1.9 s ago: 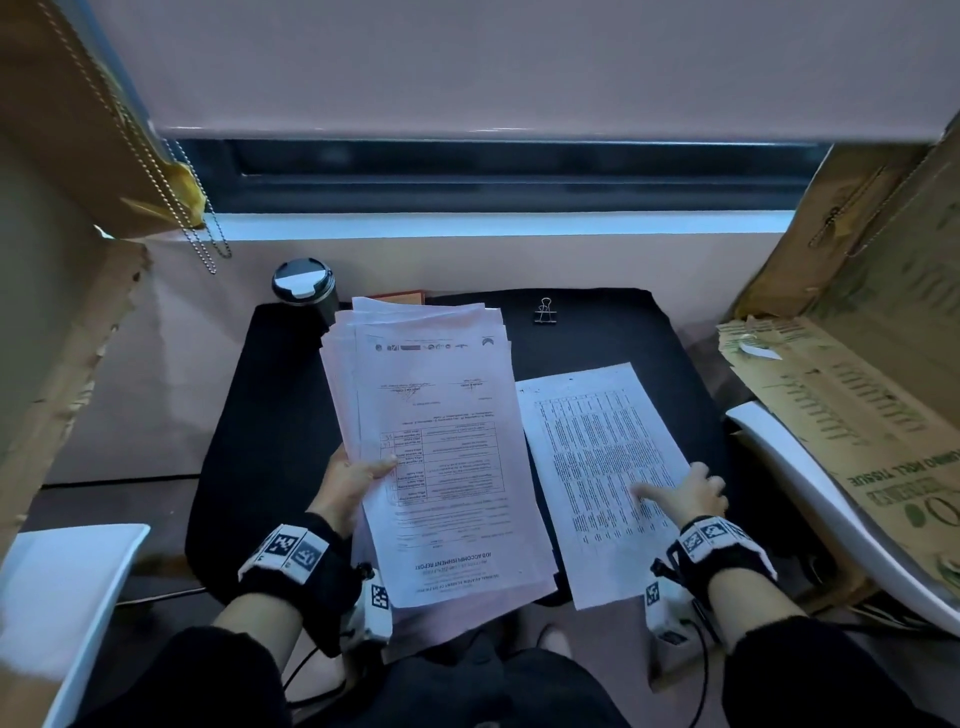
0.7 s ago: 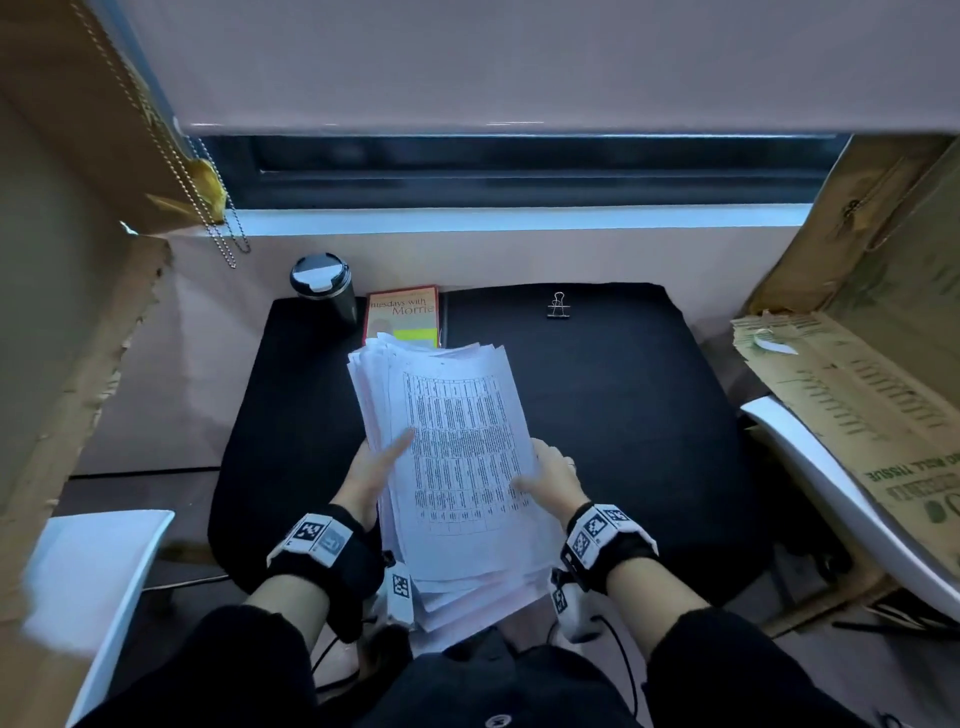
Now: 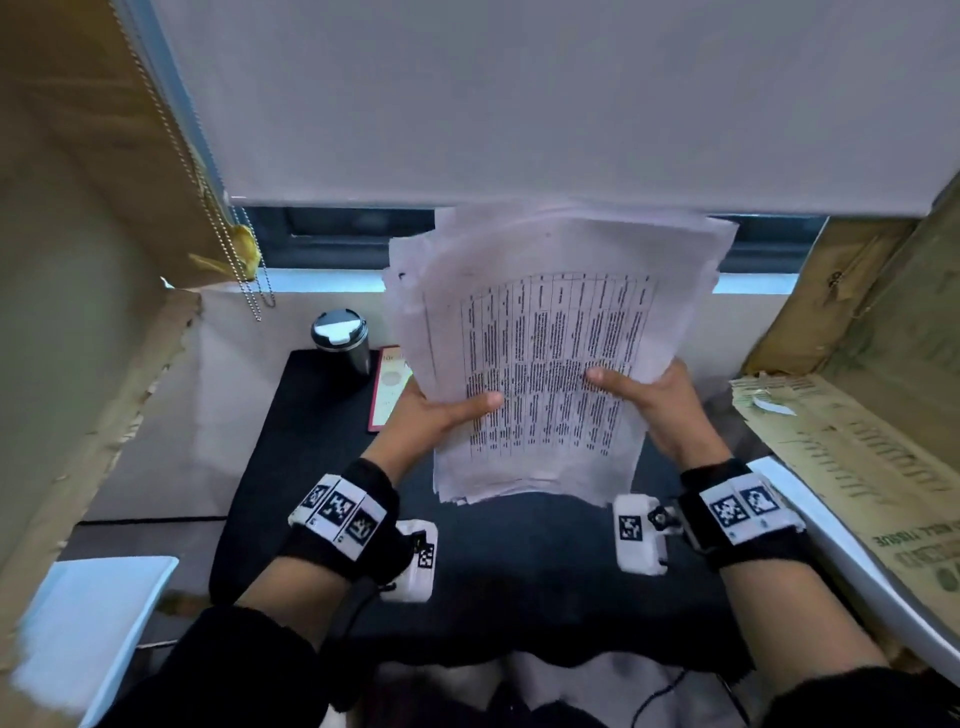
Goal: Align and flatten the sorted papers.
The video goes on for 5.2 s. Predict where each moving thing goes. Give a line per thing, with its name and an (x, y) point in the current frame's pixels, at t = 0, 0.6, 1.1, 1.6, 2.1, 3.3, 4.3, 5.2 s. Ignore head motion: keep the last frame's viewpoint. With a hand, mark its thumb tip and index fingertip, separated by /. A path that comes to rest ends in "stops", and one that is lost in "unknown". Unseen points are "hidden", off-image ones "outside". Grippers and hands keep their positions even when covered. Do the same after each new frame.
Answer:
stack of printed papers: (549, 357) (536, 413) (536, 417) (526, 392) (514, 407) (520, 392) (500, 414) (542, 434)
left hand: (502, 402)/(477, 363) (466, 388)/(441, 331) (463, 385)/(447, 318) (450, 343)/(447, 320) (445, 345)/(406, 325) (445, 341)/(431, 322) (477, 368)/(476, 331) (466, 429)/(452, 401)
right hand: (590, 379)/(602, 336) (585, 409)/(581, 374) (581, 396)/(590, 369) (577, 385)/(575, 365) (553, 410)/(554, 391) (565, 415)/(562, 390) (555, 387)/(551, 390) (617, 439)/(629, 412)

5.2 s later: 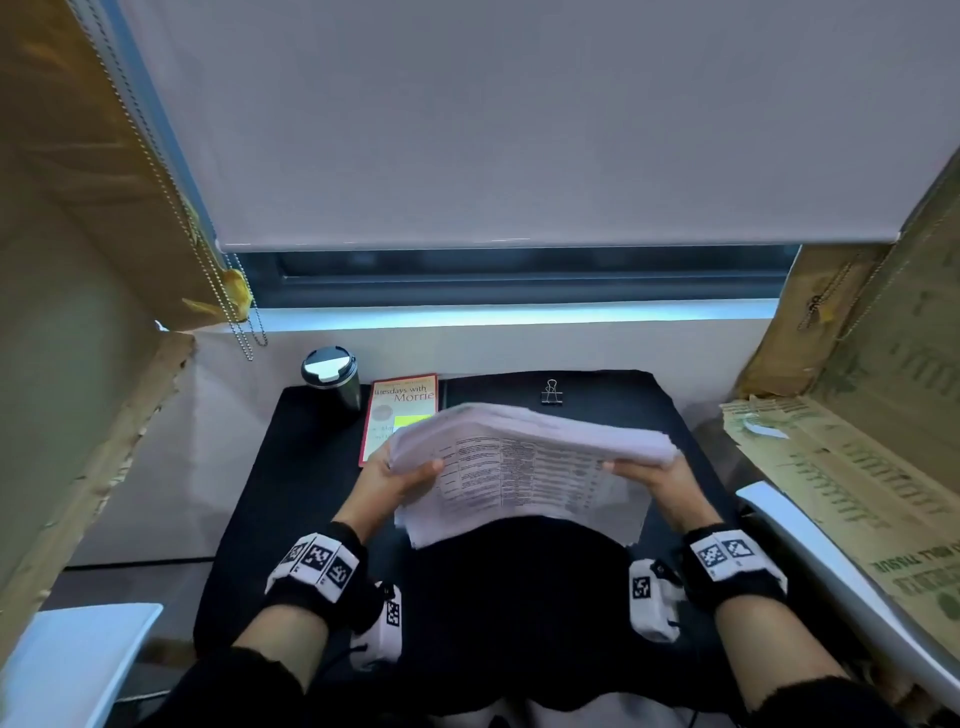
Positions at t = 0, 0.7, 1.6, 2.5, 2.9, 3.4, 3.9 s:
stack of printed papers: (525, 468) (532, 452) (526, 462) (531, 455) (532, 471) (531, 478) (536, 434)
left hand: (447, 466)/(436, 437) (418, 431)/(417, 409) (437, 433)/(433, 394) (429, 435)/(432, 421) (420, 471)/(428, 434) (419, 467)/(428, 442) (435, 419)/(430, 416)
right hand: (600, 471)/(612, 443) (624, 477)/(626, 448) (622, 432)/(611, 409) (624, 452)/(620, 435) (631, 470)/(633, 455) (633, 462)/(626, 446) (627, 431)/(630, 420)

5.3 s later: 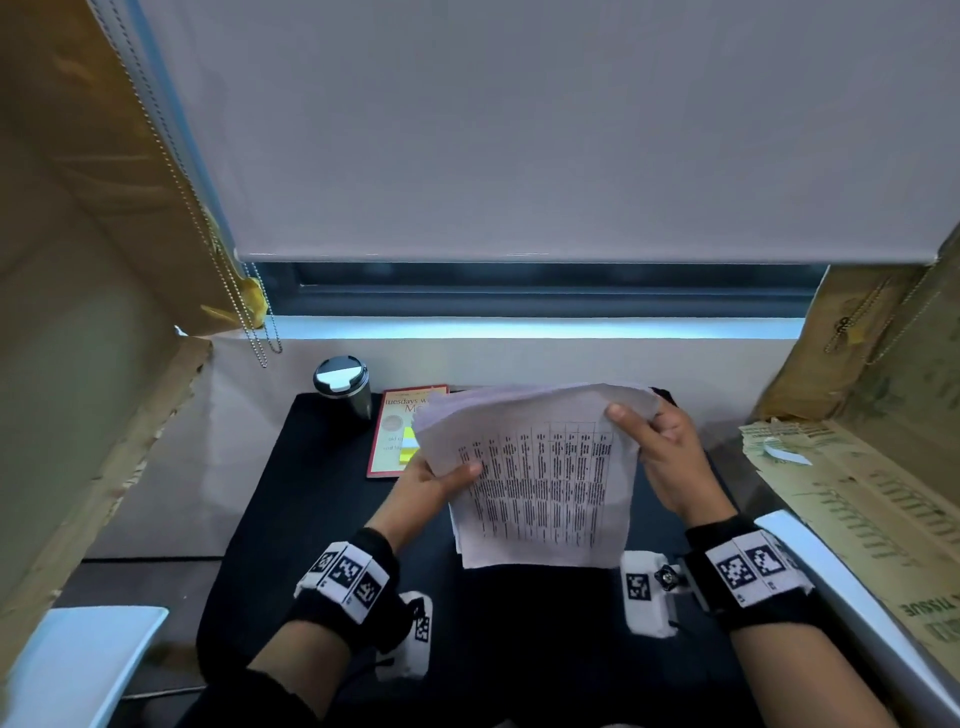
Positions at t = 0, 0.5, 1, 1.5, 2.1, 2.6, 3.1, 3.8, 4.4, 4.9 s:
stack of printed papers: (540, 477) (549, 490) (543, 491) (548, 484) (545, 476) (552, 454) (550, 456) (549, 457) (556, 451) (551, 466)
left hand: (477, 467)/(475, 448) (481, 455)/(474, 420) (465, 425)/(466, 396) (486, 442)/(478, 408) (468, 468)/(465, 429) (473, 445)/(476, 415) (501, 418)/(463, 354) (494, 390)/(474, 356) (495, 390)/(482, 376) (498, 450)/(493, 421)
right hand: (610, 406)/(598, 413) (604, 464)/(606, 423) (604, 457)/(603, 410) (594, 464)/(618, 432) (573, 495)/(578, 468) (584, 468)/(594, 443) (591, 437)/(601, 402) (605, 439)/(601, 403) (614, 400)/(616, 372) (607, 435)/(608, 409)

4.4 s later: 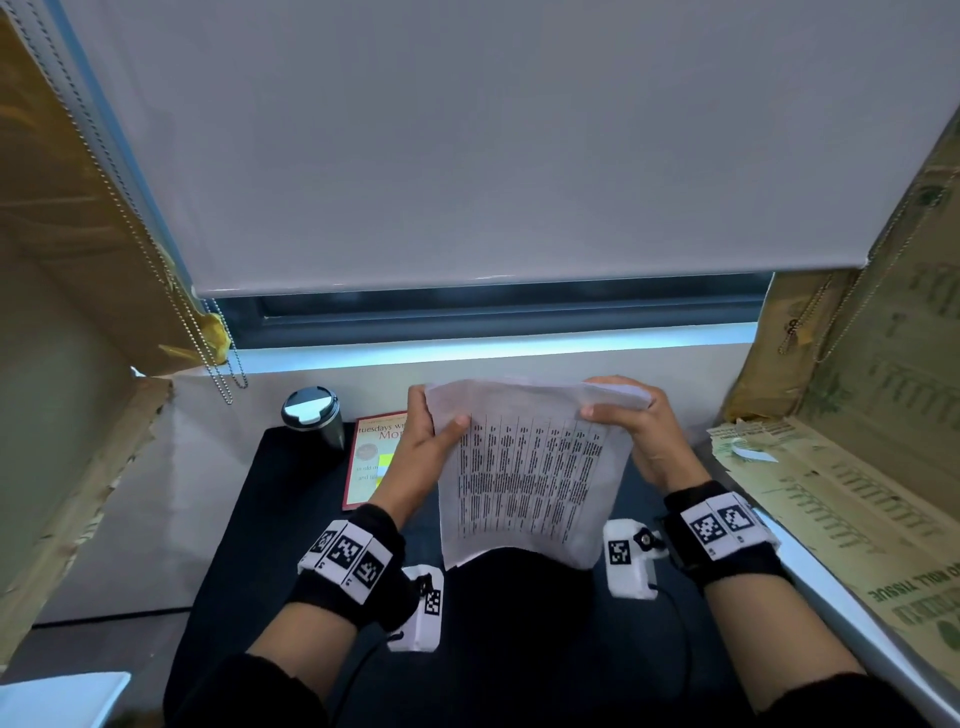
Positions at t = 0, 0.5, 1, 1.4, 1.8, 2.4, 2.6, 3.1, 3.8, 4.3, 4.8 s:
stack of printed papers: (530, 471) (527, 486) (529, 487) (532, 488) (531, 493) (531, 493) (532, 494) (525, 494) (527, 491) (505, 508) (525, 495)
left hand: (467, 414)/(453, 401) (473, 474)/(467, 444) (462, 486)/(466, 449) (468, 424)/(457, 407) (457, 434)/(458, 415) (480, 447)/(484, 442) (491, 448)/(492, 453) (479, 450)/(482, 443) (483, 442)/(466, 416) (426, 462)/(428, 432) (422, 492)/(419, 474)
right hand: (582, 416)/(582, 389) (579, 451)/(578, 425) (584, 463)/(588, 445) (580, 441)/(575, 423) (580, 451)/(580, 425) (591, 444)/(593, 421) (586, 418)/(579, 393) (582, 433)/(584, 418) (565, 498)/(570, 474) (588, 487)/(587, 464) (611, 493)/(616, 452)

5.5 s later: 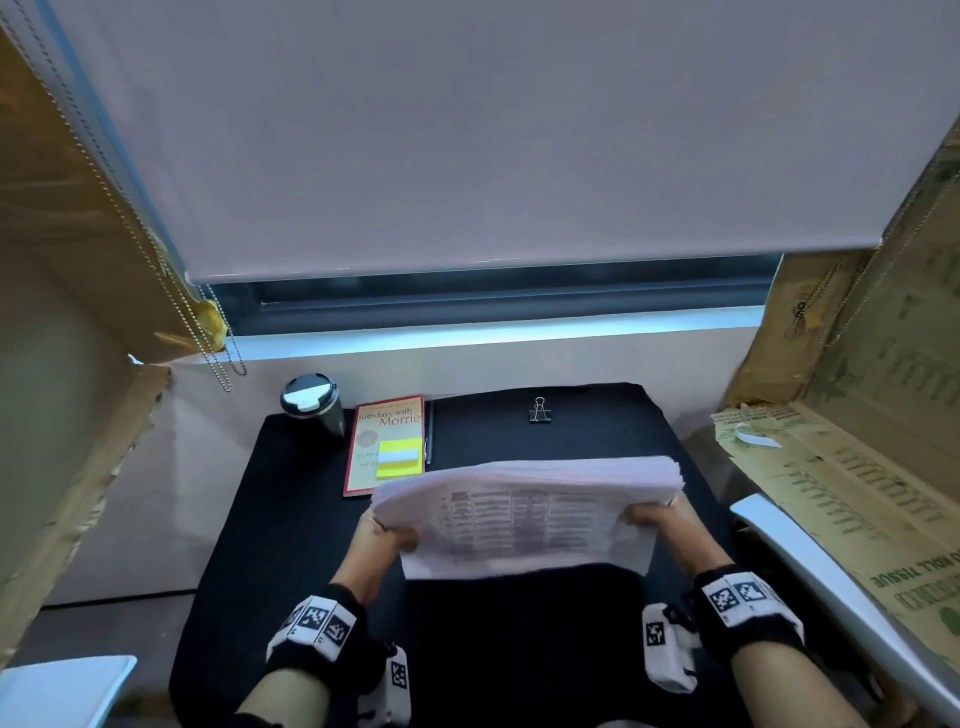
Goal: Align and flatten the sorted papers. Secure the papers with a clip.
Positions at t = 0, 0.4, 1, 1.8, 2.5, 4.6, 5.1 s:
stack of printed papers: (528, 516) (536, 512) (540, 450) (522, 484) (508, 479) (541, 445) (545, 431)
left hand: (418, 542)/(421, 507) (420, 530)/(428, 507) (429, 452)/(378, 444) (480, 449)/(471, 429) (460, 439)/(453, 419) (487, 459)/(474, 455) (491, 425)/(472, 440)
right hand: (627, 520)/(623, 494) (633, 521)/(631, 505) (615, 511)/(619, 499) (586, 478)/(596, 434) (555, 451)/(554, 403) (541, 404)/(547, 406) (536, 413)/(546, 419)

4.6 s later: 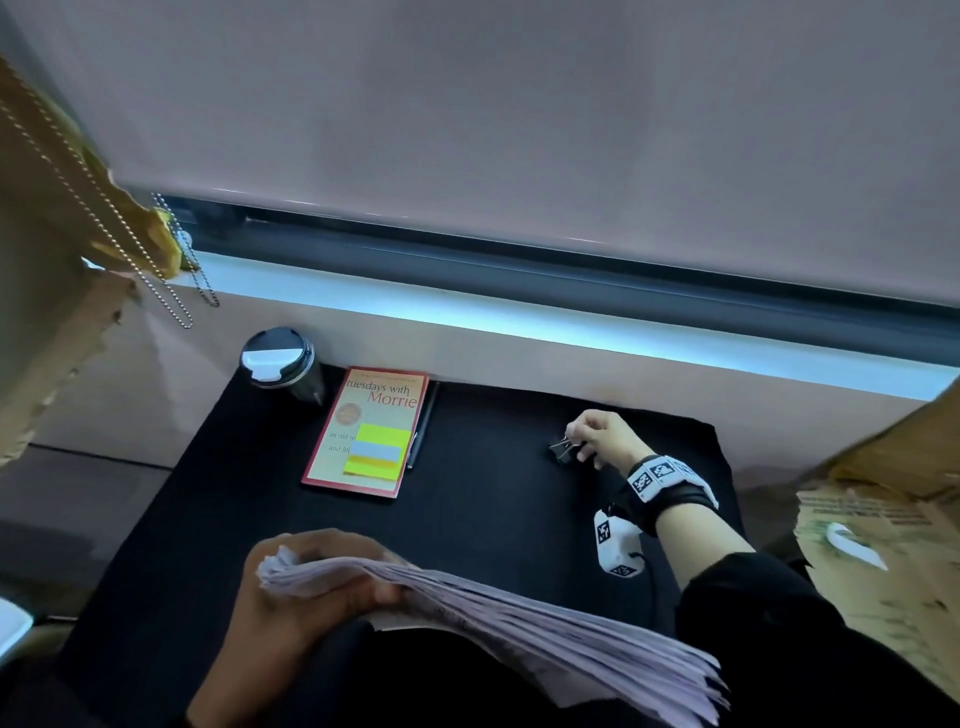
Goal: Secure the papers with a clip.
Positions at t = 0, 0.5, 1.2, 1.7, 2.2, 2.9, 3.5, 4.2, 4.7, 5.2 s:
stack of printed papers: (510, 623) (509, 642) (508, 636) (502, 619) (503, 718) outside (457, 706) (454, 662) (530, 600) (524, 550)
black binder clip: (564, 449) (555, 452) (554, 475) (564, 455) (680, 426) (493, 592) (516, 579) (410, 418) (527, 371) (538, 414)
left hand: (407, 634)/(397, 605) (402, 632)/(392, 592) (395, 634)/(398, 580) (408, 588)/(398, 578) (476, 597)/(474, 582) (470, 632)/(460, 563) (422, 576)/(423, 537) (287, 512)/(319, 448) (428, 627)/(440, 569) (444, 564)/(453, 526)
right hand: (569, 428)/(576, 437) (560, 439)/(570, 451) (546, 491)/(548, 453) (557, 459)/(579, 464) (722, 400)/(747, 458) (498, 595)/(531, 572) (513, 572)/(547, 556) outside/(577, 624) (595, 681)/(587, 612) (590, 627)/(585, 573)

